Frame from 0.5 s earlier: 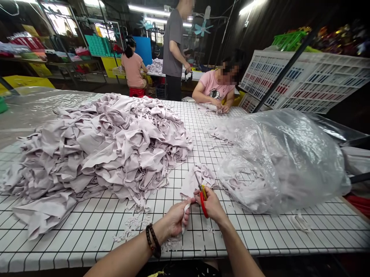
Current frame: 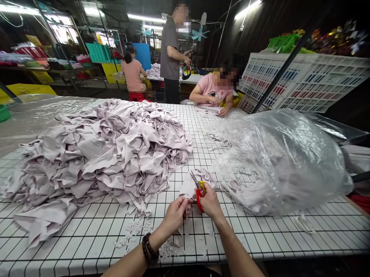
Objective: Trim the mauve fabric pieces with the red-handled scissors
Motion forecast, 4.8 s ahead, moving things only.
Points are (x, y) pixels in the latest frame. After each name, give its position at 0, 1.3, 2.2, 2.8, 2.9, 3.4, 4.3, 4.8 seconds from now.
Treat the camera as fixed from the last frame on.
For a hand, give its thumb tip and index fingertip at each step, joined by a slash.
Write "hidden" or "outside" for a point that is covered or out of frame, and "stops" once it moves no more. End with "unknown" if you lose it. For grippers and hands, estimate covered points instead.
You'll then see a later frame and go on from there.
red-handled scissors: (199, 192) (202, 207) (202, 210) (210, 207) (214, 197) (212, 189) (209, 196) (190, 187)
mauve fabric piece: (194, 185) (196, 186) (196, 187) (195, 188) (195, 189) (189, 188) (187, 189) (180, 186)
left hand: (189, 199)/(192, 204) (188, 195)/(189, 202) (187, 196)/(188, 203) (187, 195)/(187, 202) (185, 194)/(186, 201) (168, 186)/(172, 191) (182, 193)/(177, 199) (176, 187)/(177, 191)
right hand: (195, 193)/(196, 189) (196, 211)/(203, 208) (194, 211)/(203, 212) (203, 204)/(210, 208) (206, 201)/(211, 200) (204, 192)/(206, 192) (206, 198)/(209, 196) (184, 188)/(188, 186)

